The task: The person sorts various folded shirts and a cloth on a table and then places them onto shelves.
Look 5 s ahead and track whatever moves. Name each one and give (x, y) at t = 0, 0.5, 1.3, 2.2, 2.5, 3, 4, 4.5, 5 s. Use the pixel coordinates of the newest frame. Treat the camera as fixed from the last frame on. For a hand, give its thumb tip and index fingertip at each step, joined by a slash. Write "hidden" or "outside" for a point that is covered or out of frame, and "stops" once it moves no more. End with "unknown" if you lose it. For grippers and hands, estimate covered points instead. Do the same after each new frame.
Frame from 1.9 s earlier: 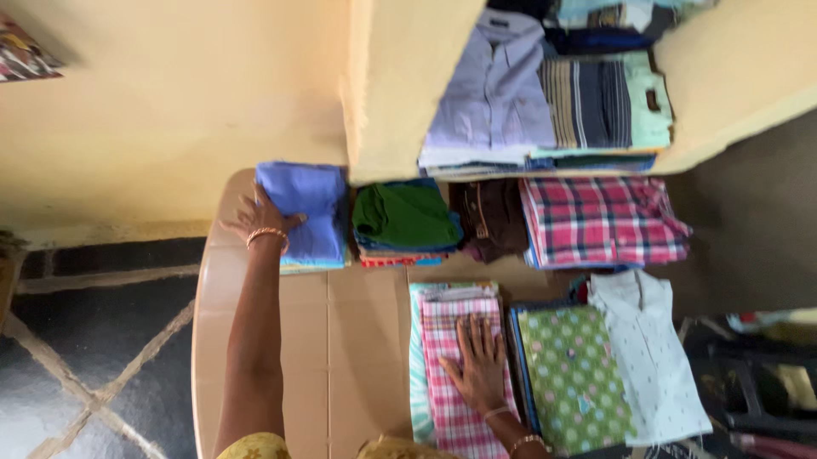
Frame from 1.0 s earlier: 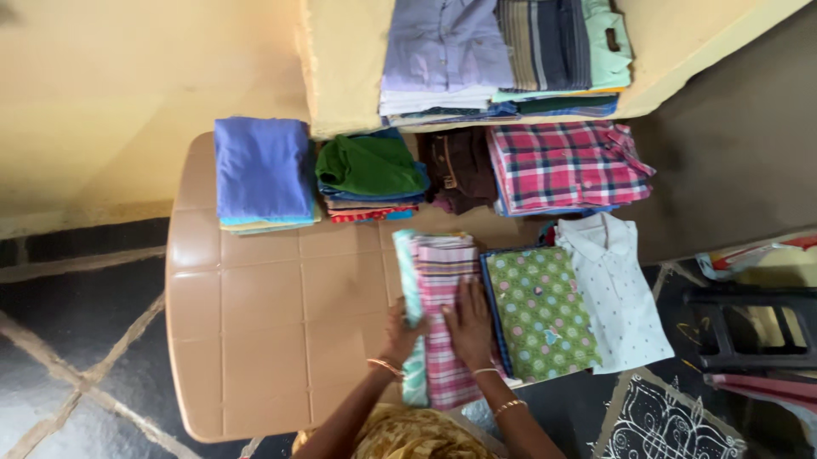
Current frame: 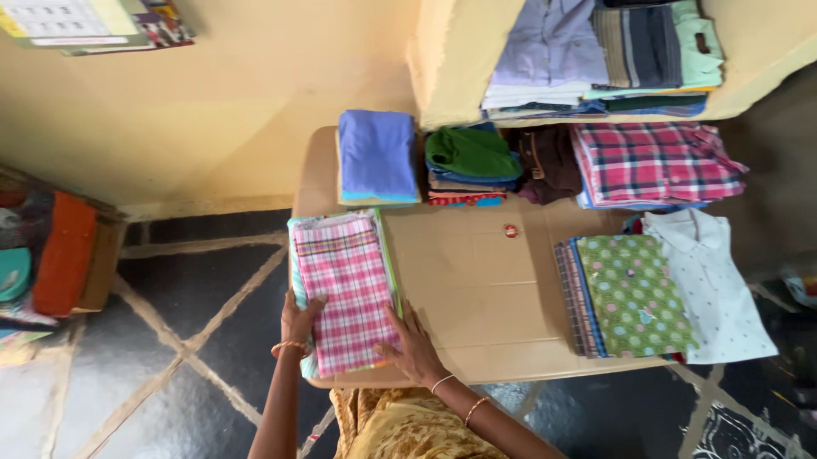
stack of folded cloths with green patterned top: (631, 296) (631, 296) (631, 296) (623, 285) (621, 290) (587, 284) (460, 280) (478, 285) (478, 287)
left hand: (326, 295)/(306, 284) (317, 297)/(291, 277) (358, 307)/(331, 276) (581, 288)/(544, 271) (586, 296)/(548, 286) (552, 290)/(536, 285) (425, 287)/(412, 285) (467, 280)/(460, 252) (646, 294)/(616, 276)
right hand: (375, 346)/(388, 302) (357, 360)/(379, 312) (524, 370)/(521, 358) (672, 326)/(650, 328) (659, 324)/(638, 317) (609, 325)/(595, 319) (491, 318)/(503, 298) (543, 330)/(530, 311) (748, 287)/(746, 275)

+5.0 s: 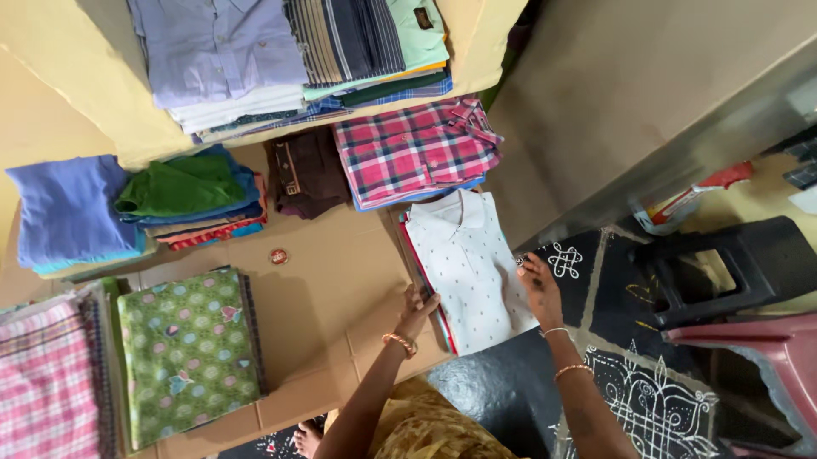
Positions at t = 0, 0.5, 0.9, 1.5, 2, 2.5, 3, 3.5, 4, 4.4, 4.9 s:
stack of folded shirts with white polo top: (467, 273) (472, 273) (474, 272) (475, 272) (473, 272) (471, 273) (463, 277) (378, 292) (342, 298) (334, 298) (331, 296)
left hand: (438, 296)/(421, 278) (450, 281)/(414, 282) (446, 279)/(439, 291) (451, 280)/(431, 286) (453, 286)/(436, 281) (446, 280)/(448, 283) (435, 287)/(430, 286) (345, 309)/(345, 306) (311, 329)/(303, 342) (321, 349)/(309, 335) (316, 353)/(286, 341)
right hand: (518, 271)/(525, 255) (504, 263)/(518, 246) (504, 264)/(518, 251) (503, 266)/(510, 261) (502, 266)/(513, 264) (500, 271)/(508, 267) (488, 276)/(495, 276) (405, 289)/(418, 287) (366, 299)/(382, 289) (360, 311)/(377, 292) (358, 309)/(376, 290)

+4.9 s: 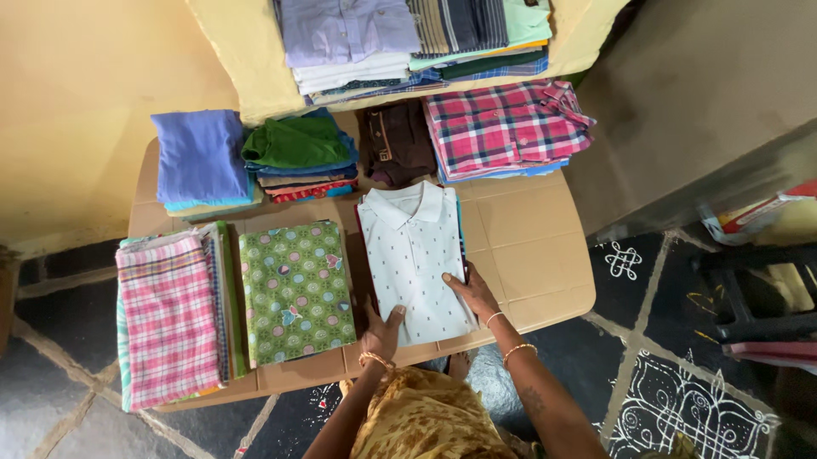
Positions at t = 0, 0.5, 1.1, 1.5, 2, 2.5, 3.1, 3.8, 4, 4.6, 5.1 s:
stack of folded shirts with pink and navy plaid top: (506, 129) (506, 129) (512, 128) (513, 129) (524, 137) (552, 187) (557, 204) (560, 206) stops
left hand: (402, 314)/(371, 301) (454, 268)/(434, 241) (455, 268)/(436, 242) (454, 267)/(435, 240) (454, 267)/(435, 240) (457, 267)/(437, 240) (516, 284)/(515, 276) (504, 285)/(499, 281) (509, 273)/(501, 267) (497, 264)/(496, 258) (506, 265)/(505, 265)
right hand: (443, 277)/(456, 262) (482, 212)/(472, 213) (474, 155)/(457, 170) (466, 153)/(455, 162) (498, 177)/(493, 180) (581, 237)/(574, 237) (588, 257)/(581, 258) (598, 257)/(590, 258) (601, 251)/(594, 253) stops

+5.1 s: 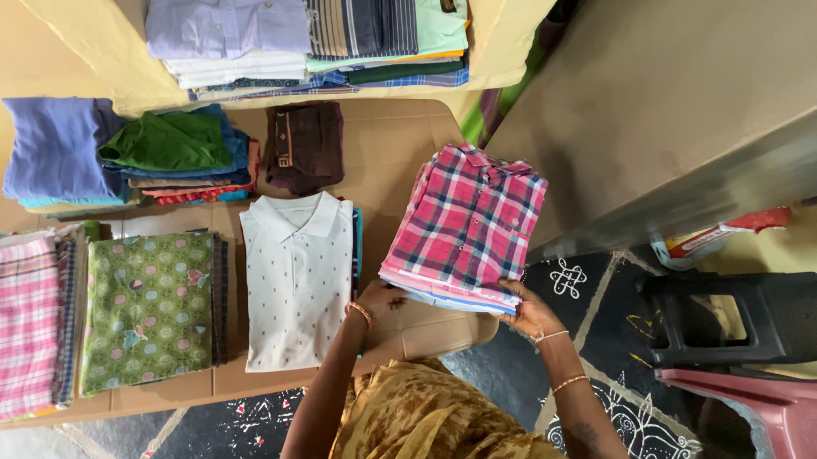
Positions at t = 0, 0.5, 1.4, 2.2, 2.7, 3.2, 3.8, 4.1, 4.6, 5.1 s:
stack of folded shirts with pink and navy plaid top: (466, 228) (463, 237) (471, 242) (463, 248) (451, 255) (461, 255) stops
folded navy and beige striped cloth: (363, 27) (363, 27) (363, 27) (363, 27) (363, 27) (362, 9) (385, 51) (318, 243) (334, 242) (303, 275)
left hand: (408, 289)/(409, 288) (391, 291)/(383, 278) (444, 285)/(424, 284) (408, 273)/(386, 259) (393, 279)/(368, 276) (398, 303)/(396, 301) (392, 294)/(395, 287) (270, 276)/(316, 247) (246, 303)/(269, 289) (274, 280)/(293, 274)
right hand: (506, 282)/(500, 284) (478, 303)/(474, 303) (495, 300)/(474, 311) (467, 313)/(463, 318) (456, 150)/(454, 156) (367, 24)/(395, 21) (409, 54)/(415, 22) (343, 235)/(346, 220) (390, 243)/(395, 201) (307, 322)/(301, 274)

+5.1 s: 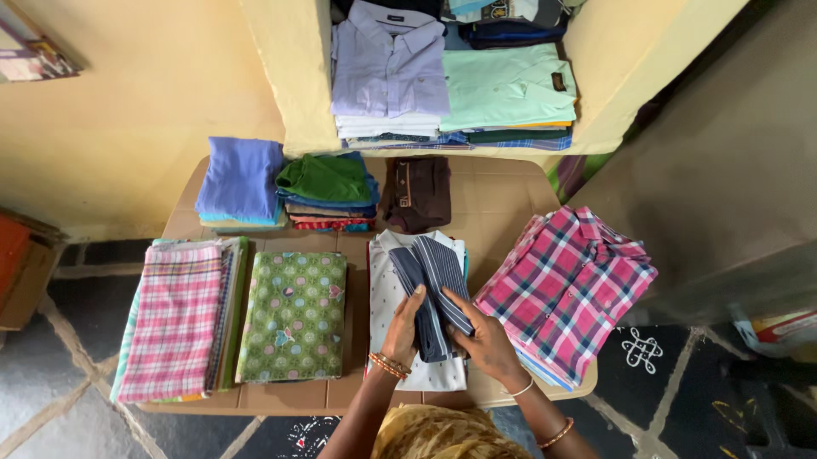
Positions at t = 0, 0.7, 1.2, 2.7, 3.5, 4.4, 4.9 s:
stack of folded shirts with pink and navy plaid top: (566, 293) (566, 293) (566, 293) (560, 280) (551, 273) (519, 279) (524, 287)
folded navy and beige striped cloth: (430, 296) (457, 286) (476, 239) (487, 198) stops
left hand: (420, 294)/(429, 292) (448, 278)/(455, 279) (434, 236)/(435, 234) (510, 337)/(498, 337) (510, 300)/(496, 301) (472, 287)/(440, 283) (464, 306)/(456, 307)
right hand: (449, 334)/(445, 292) (453, 328)/(473, 284) (537, 251)/(536, 229) (587, 318)/(586, 316) (556, 316)/(546, 312) (542, 325)/(540, 308) (557, 327)/(536, 309)

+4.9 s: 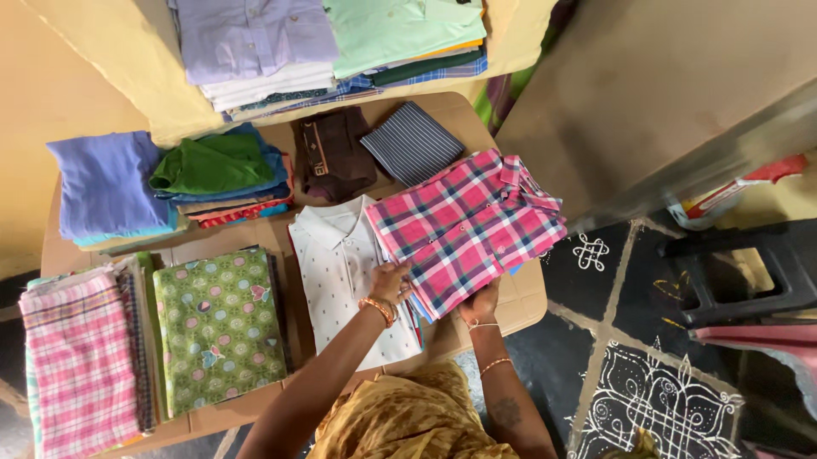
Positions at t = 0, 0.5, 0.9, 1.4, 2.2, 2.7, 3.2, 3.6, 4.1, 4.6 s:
left hand: (409, 263)/(403, 265) (430, 265)/(398, 259) (429, 255)/(414, 253) (432, 253)/(411, 247) (430, 258)/(403, 250) (398, 254)/(403, 256) (408, 256)/(407, 264) stops
right hand: (502, 266)/(480, 251) (498, 269)/(474, 254) (494, 270)/(473, 258) (488, 269)/(473, 258) (488, 272)/(473, 260) (488, 273)/(474, 263) (419, 284)/(433, 253) (467, 242)/(462, 217) (425, 280)/(413, 258) (406, 289)/(415, 259)

